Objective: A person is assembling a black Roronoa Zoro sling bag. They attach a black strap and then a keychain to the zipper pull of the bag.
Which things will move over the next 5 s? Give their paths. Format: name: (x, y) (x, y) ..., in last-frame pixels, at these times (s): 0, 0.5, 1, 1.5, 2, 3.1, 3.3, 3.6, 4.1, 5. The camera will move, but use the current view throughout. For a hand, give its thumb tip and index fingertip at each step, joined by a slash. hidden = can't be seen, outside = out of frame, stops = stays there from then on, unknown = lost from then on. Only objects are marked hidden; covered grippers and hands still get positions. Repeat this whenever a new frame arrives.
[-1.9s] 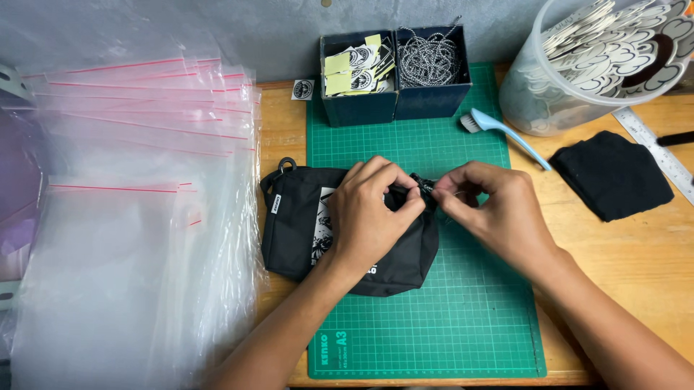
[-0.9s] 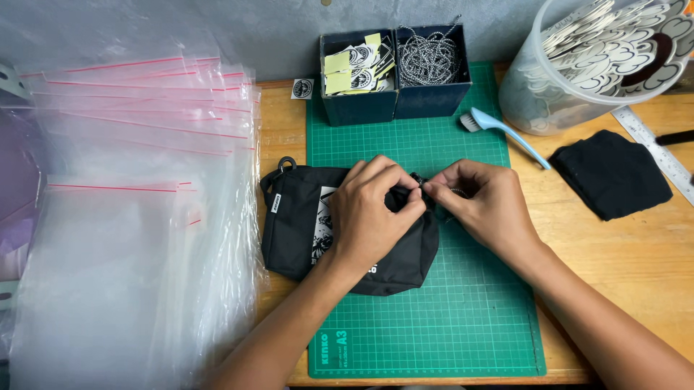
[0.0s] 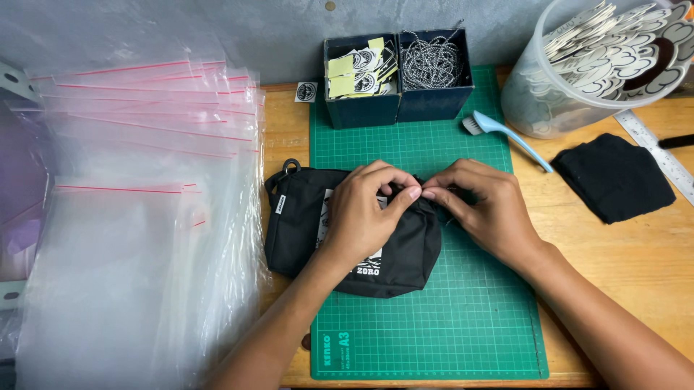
black Roronoa Zoro sling bag: (352, 232) (369, 217) stops
skull and crossbones tag: (657, 63) (657, 63) (657, 63) (657, 63) (646, 61) (495, 142) (509, 132) (489, 141) (498, 136) (478, 139)
silver ball chain: (422, 192) (418, 183) (460, 166) (495, 147) (522, 161) (472, 141) (472, 144) (463, 142) (437, 179) (441, 157)
left hand: (417, 193)/(415, 186) (370, 158)/(375, 158) (452, 213)/(444, 160) (491, 156)/(490, 155) (516, 160)/(518, 154) (465, 143)/(473, 139) (468, 145)/(474, 141) (459, 138)/(470, 132) (414, 144)/(424, 140) (462, 158)/(460, 163)
right hand: (424, 191)/(423, 187) (456, 172)/(446, 168) (455, 165)/(450, 165) (495, 144)/(498, 140) (678, 61)/outside (527, 126)/(500, 131) (542, 118)/(524, 121) (532, 126)/(509, 131) (541, 119)/(518, 123) (518, 129)/(504, 131)

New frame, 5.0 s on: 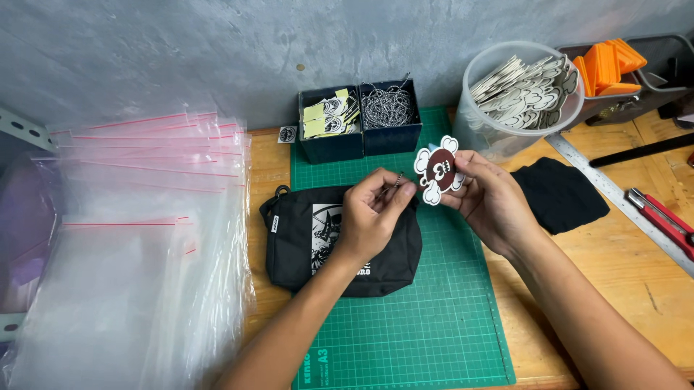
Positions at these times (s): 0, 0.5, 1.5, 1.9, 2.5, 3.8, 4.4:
skull and crossbones tag: (439, 170) (432, 169) (434, 170) (431, 173) (434, 170) (426, 212) (405, 233)
silver ball chain: (396, 184) (401, 179) (414, 184) (412, 185) (410, 182) (422, 188) (425, 185)
right hand: (460, 159)/(450, 161) (442, 168)/(435, 158) (445, 171)/(448, 158) (442, 172)/(445, 158) (444, 170)/(453, 152) (439, 187)/(440, 184) (435, 181)/(427, 170)

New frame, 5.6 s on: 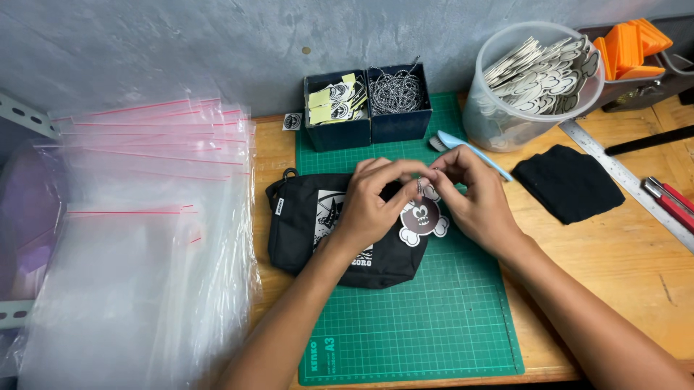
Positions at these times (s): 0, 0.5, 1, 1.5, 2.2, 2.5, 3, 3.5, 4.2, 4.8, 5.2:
skull and crossbones tag: (421, 216) (414, 216) (410, 210) (420, 207) (426, 202) (428, 202) (429, 201) (428, 203) (430, 199) (437, 200) (436, 208)
left hand: (426, 182)/(429, 175) (415, 181)/(416, 182) (412, 187)/(419, 181) (411, 184)/(422, 181) (413, 185)/(422, 182) (418, 185)/(430, 180) (410, 192)/(425, 180) (411, 183)/(415, 180) (410, 180)/(409, 177) (418, 195)/(417, 189) (405, 194)/(417, 184)
right hand: (432, 173)/(432, 171) (421, 191)/(423, 185) (427, 181)/(425, 181) (422, 180)/(423, 178) (425, 184)/(421, 182) (430, 174)/(424, 180) (421, 180)/(422, 178) (423, 181)/(420, 179) (417, 180)/(416, 176) (430, 170)/(429, 167) (429, 182)/(430, 165)

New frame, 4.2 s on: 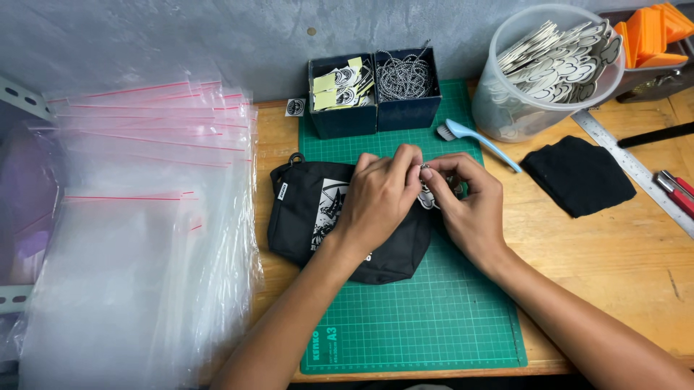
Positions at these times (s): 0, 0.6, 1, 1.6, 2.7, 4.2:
black Roronoa Zoro sling bag: (349, 221) (349, 221) (349, 222) (368, 215) (378, 210) (384, 208)
skull and crossbones tag: (438, 190) (445, 191) (443, 199) (425, 205) (432, 205) (442, 206)
silver ball chain: (423, 167) (443, 156) (435, 161) (427, 177) hidden hidden
left hand: (418, 169)/(417, 166) (426, 185)/(425, 179) (412, 184)/(425, 174) (388, 157)/(400, 155) (340, 159)/(346, 155) (336, 172)/(329, 169)
right hand: (425, 170)/(424, 166) (438, 160)/(437, 156) (437, 172)/(438, 155) (433, 182)/(429, 170) (406, 177)/(400, 153) (451, 156)/(447, 150)

